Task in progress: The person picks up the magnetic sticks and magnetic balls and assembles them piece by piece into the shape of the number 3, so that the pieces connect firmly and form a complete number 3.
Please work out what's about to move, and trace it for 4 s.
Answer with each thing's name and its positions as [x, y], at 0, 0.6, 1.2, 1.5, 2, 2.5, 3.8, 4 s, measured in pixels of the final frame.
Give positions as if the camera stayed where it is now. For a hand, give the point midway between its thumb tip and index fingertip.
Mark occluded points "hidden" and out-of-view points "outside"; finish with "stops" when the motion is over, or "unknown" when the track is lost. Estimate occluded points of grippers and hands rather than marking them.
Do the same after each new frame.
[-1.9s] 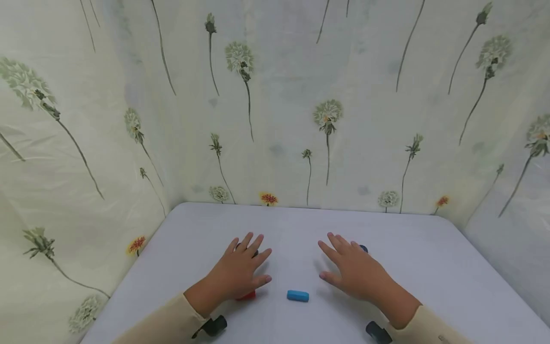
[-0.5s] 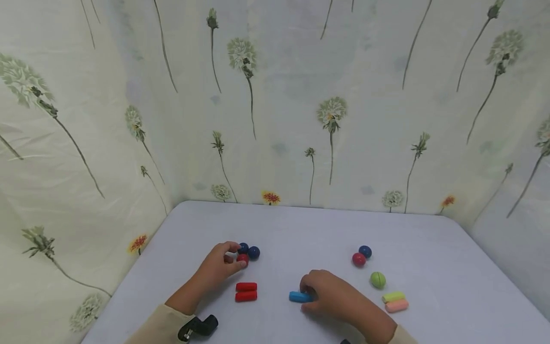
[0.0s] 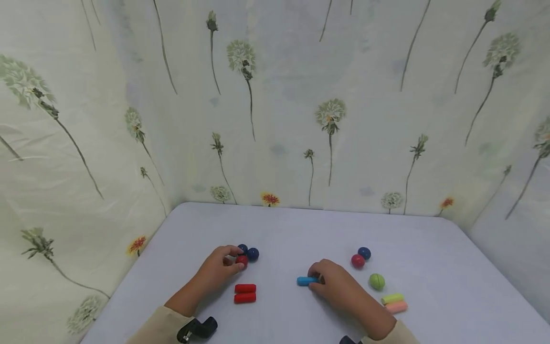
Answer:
red magnetic ball: [242, 261] [240, 263] [250, 269] [259, 271] [275, 273] [287, 274] [292, 276] [292, 276]
left hand: [256, 257] [254, 260] [265, 267] [272, 268] [289, 269] [300, 271] [305, 273] [305, 273]
right hand: [317, 278] [320, 275] [322, 275] [321, 275] [321, 274] [321, 273] [323, 269] [328, 267]

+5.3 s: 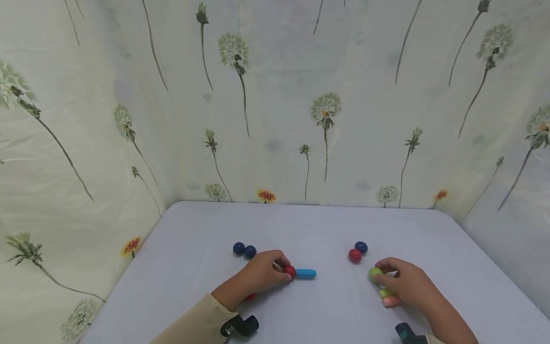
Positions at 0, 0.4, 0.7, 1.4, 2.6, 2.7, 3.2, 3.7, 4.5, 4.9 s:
green magnetic ball: [376, 275] [375, 276] [369, 276] [334, 276] [323, 273] stops
right hand: [379, 268] [378, 270] [373, 270] [343, 273] [333, 268] [334, 268] [344, 270] [368, 269] [391, 281] [395, 286]

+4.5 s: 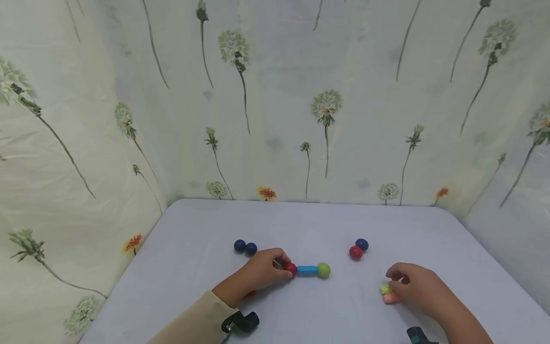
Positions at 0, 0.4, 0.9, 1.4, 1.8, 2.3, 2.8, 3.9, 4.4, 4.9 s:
yellow magnetic stick: [388, 289] [389, 286] [388, 284] [387, 281] [377, 273] [364, 271] [348, 269] [342, 268] [338, 264] [331, 254]
right hand: [391, 279] [396, 283] [396, 282] [395, 278] [387, 270] [374, 268] [360, 266] [353, 262] [349, 255] [343, 247]

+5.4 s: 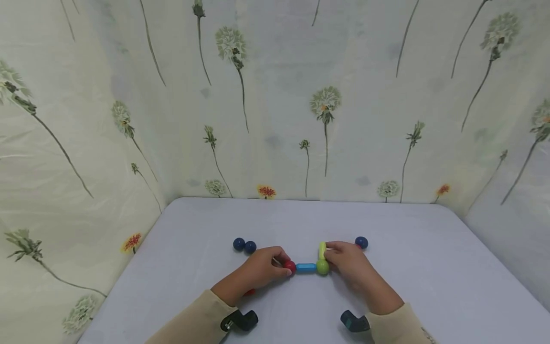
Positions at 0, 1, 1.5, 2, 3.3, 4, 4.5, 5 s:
left hand: [301, 265] [303, 266] [313, 265] [317, 266] [327, 266] stops
right hand: [334, 246] [332, 249] [332, 248] [332, 249] [335, 248] [358, 234] [364, 242] [360, 245]

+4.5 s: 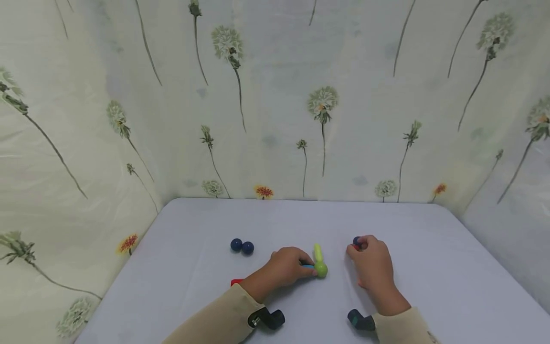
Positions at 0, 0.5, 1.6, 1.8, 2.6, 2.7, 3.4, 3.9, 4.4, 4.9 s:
red magnetic ball: [355, 248] [351, 250] [325, 241] [324, 242] [318, 246] stops
right hand: [362, 242] [358, 245] [336, 236] [335, 236] [334, 237] [336, 235] [339, 246] [345, 265] [355, 275] [364, 279]

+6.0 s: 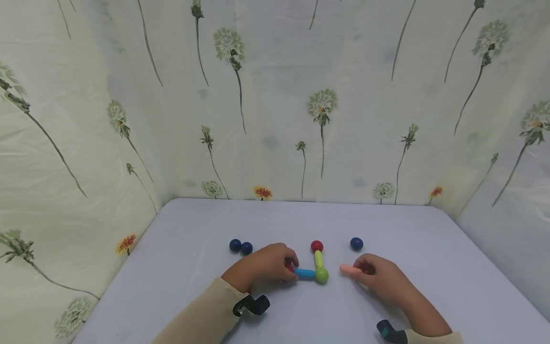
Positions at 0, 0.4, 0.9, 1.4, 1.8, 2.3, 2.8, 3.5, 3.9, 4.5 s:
peach magnetic stick: [351, 270] [349, 263] [343, 260] [335, 255] [333, 249] [329, 243] [326, 234] [323, 227] [318, 231] [319, 230]
right hand: [359, 268] [358, 262] [353, 259] [343, 254] [342, 247] [340, 235] [339, 227] [335, 217] [331, 222] [328, 223]

